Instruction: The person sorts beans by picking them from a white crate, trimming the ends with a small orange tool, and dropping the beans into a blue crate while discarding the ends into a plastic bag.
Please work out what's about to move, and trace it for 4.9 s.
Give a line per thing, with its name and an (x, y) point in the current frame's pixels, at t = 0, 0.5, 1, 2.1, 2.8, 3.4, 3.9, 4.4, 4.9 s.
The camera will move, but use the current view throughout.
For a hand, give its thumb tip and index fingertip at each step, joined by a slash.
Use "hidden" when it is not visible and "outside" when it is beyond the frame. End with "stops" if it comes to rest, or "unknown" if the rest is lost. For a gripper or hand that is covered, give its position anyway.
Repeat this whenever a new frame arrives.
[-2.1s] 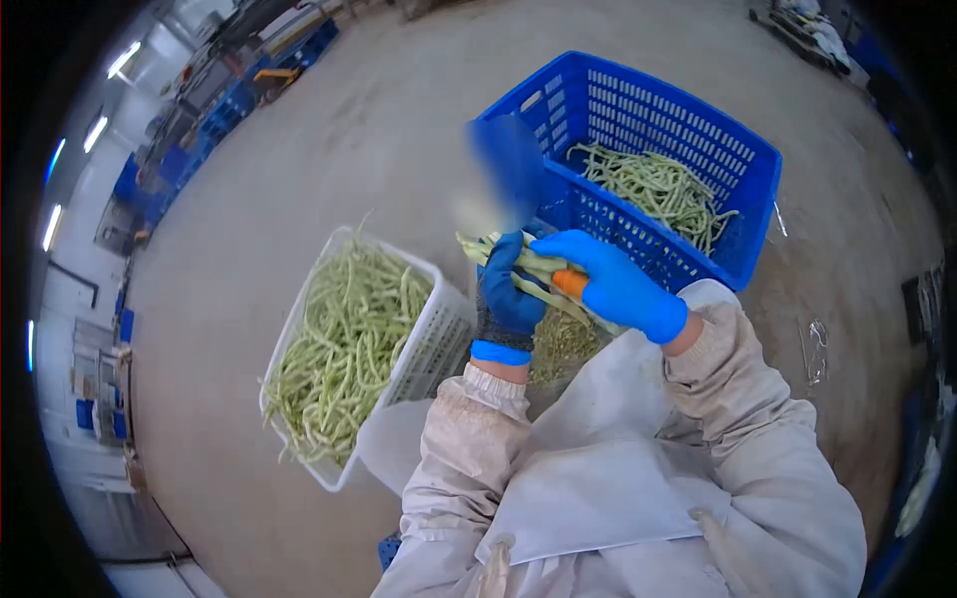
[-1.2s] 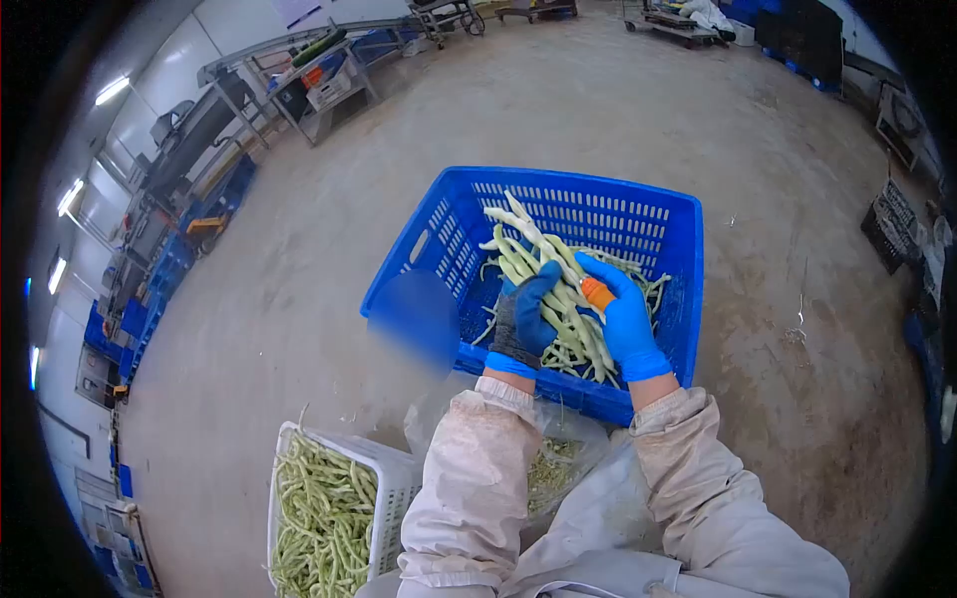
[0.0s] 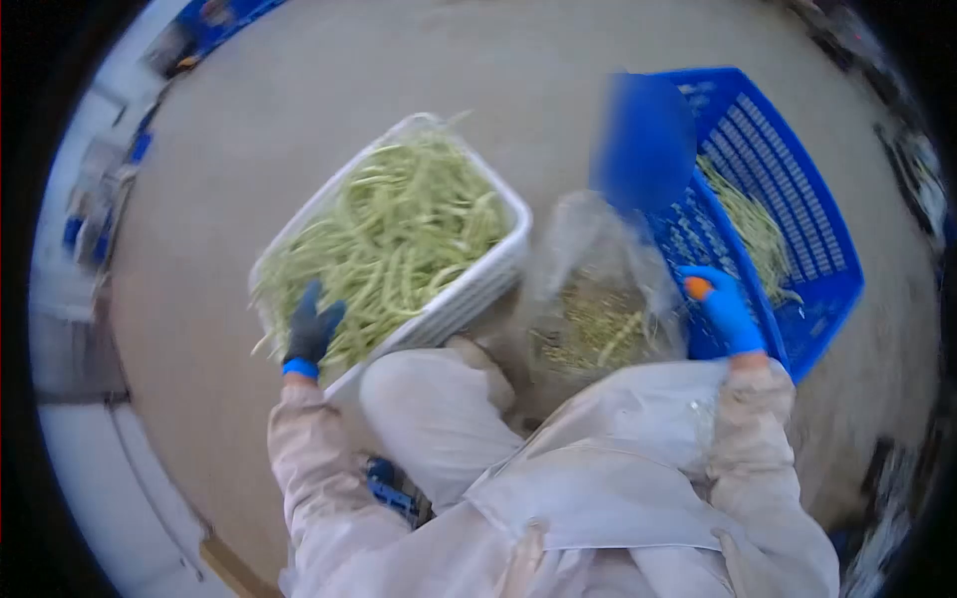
single green bean: (619, 339) (618, 328) (617, 331) (622, 317) (636, 316) hidden hidden hidden hidden
bunch of green beans: hidden hidden hidden hidden hidden hidden (297, 258) (386, 214) (611, 345)
small orange trimming tool: (697, 287) (655, 319) (628, 338) (632, 331) (653, 332) (771, 252) (742, 297) (654, 290) (733, 330)
left hand: (338, 304)/(319, 282) (279, 326)/(264, 306) (308, 302)/(299, 282) (343, 276)/(332, 261) (319, 273)/(312, 257) (376, 283)/(364, 243) (319, 251)/(307, 239) (397, 213)/(419, 161) (617, 385)/(645, 315)
right hand: (690, 287)/(682, 274) (609, 341)/(604, 338) (621, 338)/(621, 338) (628, 328)/(619, 328) (649, 330)/(649, 321) (770, 246)/(774, 221) (739, 289)/(740, 268) (643, 263)/(659, 185) (730, 312)/(728, 278)

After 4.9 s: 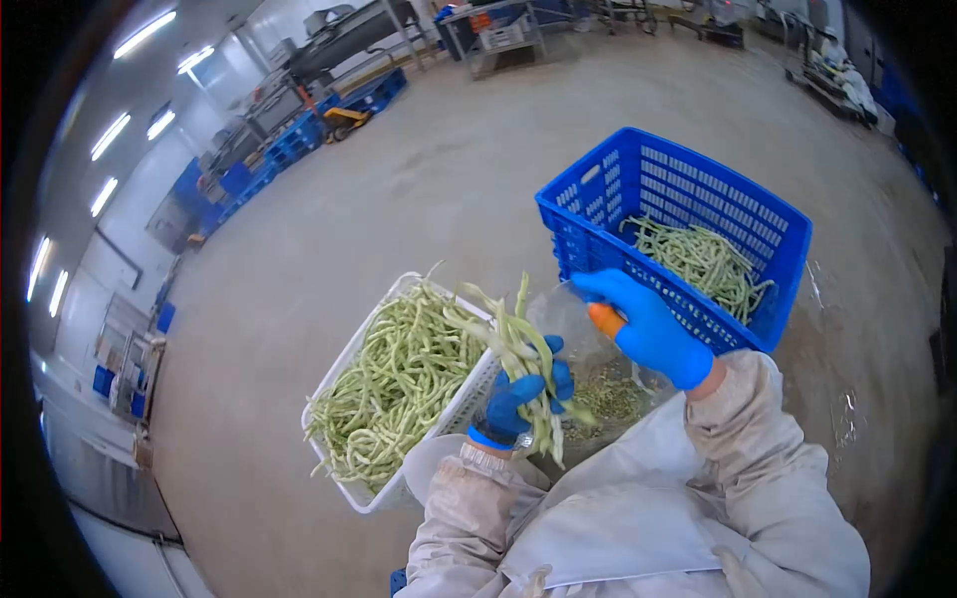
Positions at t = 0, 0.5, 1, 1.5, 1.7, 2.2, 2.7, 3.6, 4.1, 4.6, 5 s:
bunch of green beans: (526, 363) (537, 401) (565, 412) (568, 424) (576, 423) (585, 420) (584, 422) (591, 425) (595, 428) (584, 416) (592, 417)
small orange trimming tool: (604, 318) (603, 332) (652, 325) (617, 386) (640, 390) (633, 374) (646, 389) (637, 357) (624, 363) (704, 274) (636, 369)
left hand: (532, 383)/(550, 341) (533, 426)/(571, 389) (570, 428)/(595, 401) (573, 432)/(597, 415) (577, 434)/(594, 422) (598, 419)/(608, 414) (593, 432)/(603, 420) (596, 441)/(612, 435) (598, 445)/(617, 436) (588, 435)/(605, 418) (595, 434)/(614, 419)
right hand: (593, 308)/(580, 288) (600, 334)/(580, 326) (643, 315)/(625, 296) (610, 383)/(586, 381) (630, 395)/(613, 393) (619, 371)/(614, 368) (636, 389)/(625, 381) (626, 338)/(608, 321) (612, 367)/(590, 351) (698, 272)/(694, 265) (629, 364)/(610, 351)

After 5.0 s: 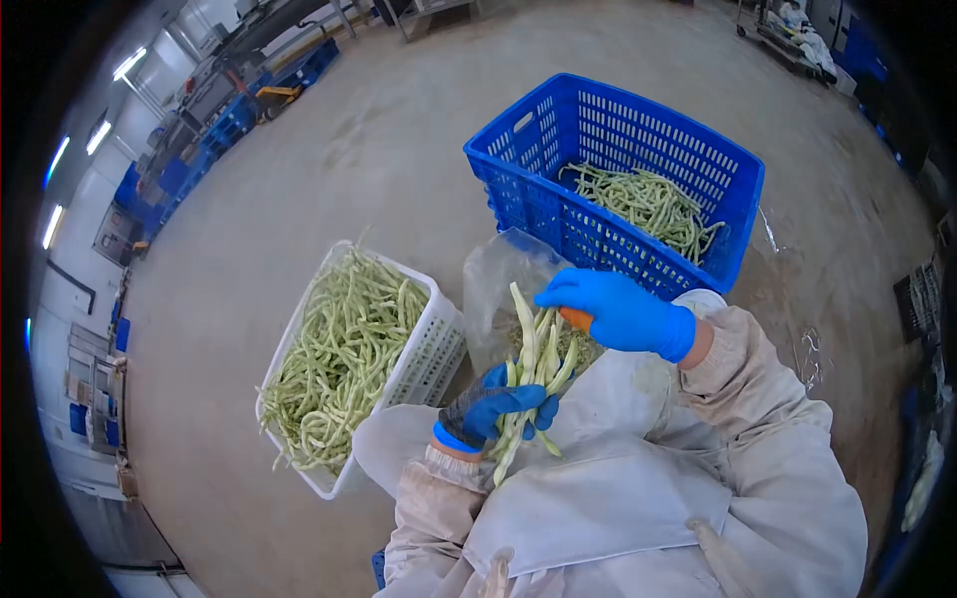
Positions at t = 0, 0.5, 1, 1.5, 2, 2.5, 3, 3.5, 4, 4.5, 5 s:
bunch of green beans: (532, 374) (536, 365) (527, 363) (526, 371) (514, 361) (538, 363) (544, 351) (543, 340) (537, 342) (487, 382) (475, 377)
small orange trimming tool: (576, 317) (571, 318) (621, 268) (623, 269) (624, 270) (562, 297) (549, 344) (548, 329) (633, 234) (539, 327) (542, 320)
left hand: (537, 393)/(559, 373) (545, 383)/(558, 374) (537, 387)/(549, 375) (530, 389)/(543, 382) (526, 376)/(539, 370) (553, 376)/(560, 362) (555, 374)/(544, 343) (550, 363)/(538, 343) (545, 363)/(529, 344) (536, 358)/(500, 296) (518, 341)/(511, 288)
right hand: (568, 312)/(545, 299) (569, 322)/(554, 313) (619, 260)/(606, 251) (600, 282)/(568, 274) (613, 252)/(602, 225) (544, 295)/(529, 288) (560, 343)/(526, 342) (537, 327)/(530, 325) (627, 236)/(623, 214) (546, 317)/(527, 310) (540, 319)/(539, 320)

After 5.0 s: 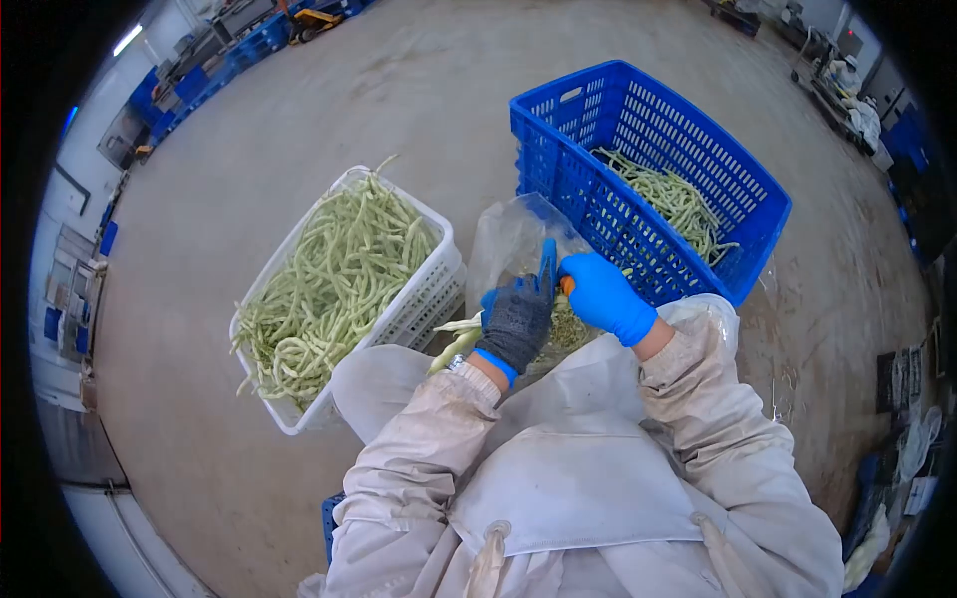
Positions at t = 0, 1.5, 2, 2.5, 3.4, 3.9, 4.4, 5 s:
bunch of green beans: (486, 327) (533, 288) (504, 301) (497, 292) (491, 290) (496, 289) (523, 305) (469, 300)
small orange trimming tool: (567, 284) (556, 301) (619, 261) (559, 317) (592, 305) (556, 311) (577, 273) (600, 310)
left hand: (537, 301)/(546, 244) (544, 309)/(526, 273) (514, 280)/(520, 266) (500, 270)/(493, 246) (488, 267)/(482, 244) (493, 268)/(486, 244) (540, 307)/(547, 284) (452, 278)/(466, 247)
right hand: (566, 282)/(563, 284) (557, 298)/(545, 291) (615, 237)/(612, 221) (551, 315)/(539, 301) (587, 304)/(572, 288) (558, 309)/(546, 293) (584, 268)/(571, 258) (590, 306)/(580, 285)

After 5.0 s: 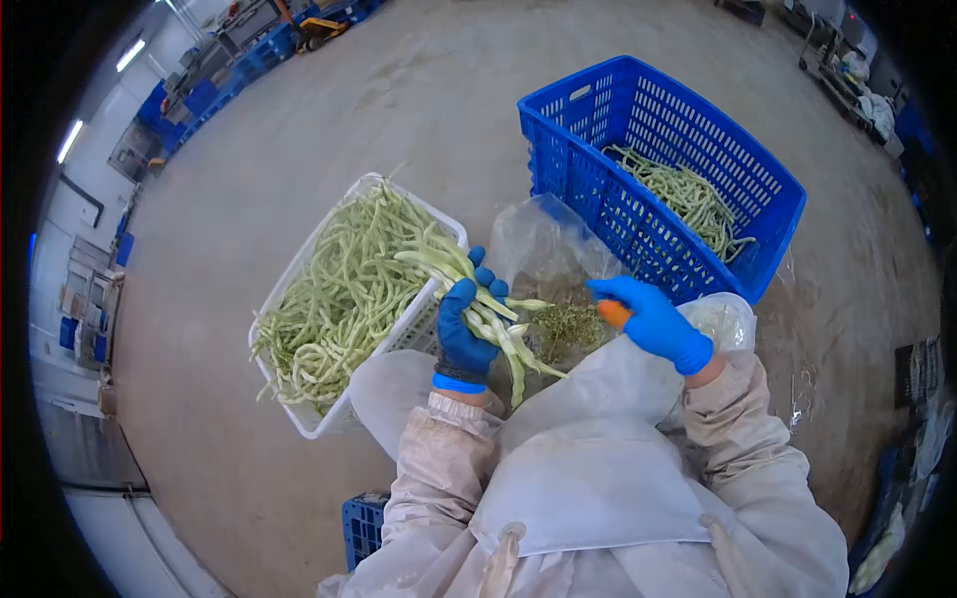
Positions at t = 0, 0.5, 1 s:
small orange trimming tool: (613, 312) (571, 334) (633, 293)
left hand: (464, 285)/(477, 253) (468, 293)/(488, 252) (489, 296)/(504, 256)
right hand: (603, 308)/(593, 287) (553, 333)/(542, 324) (635, 274)/(625, 257)

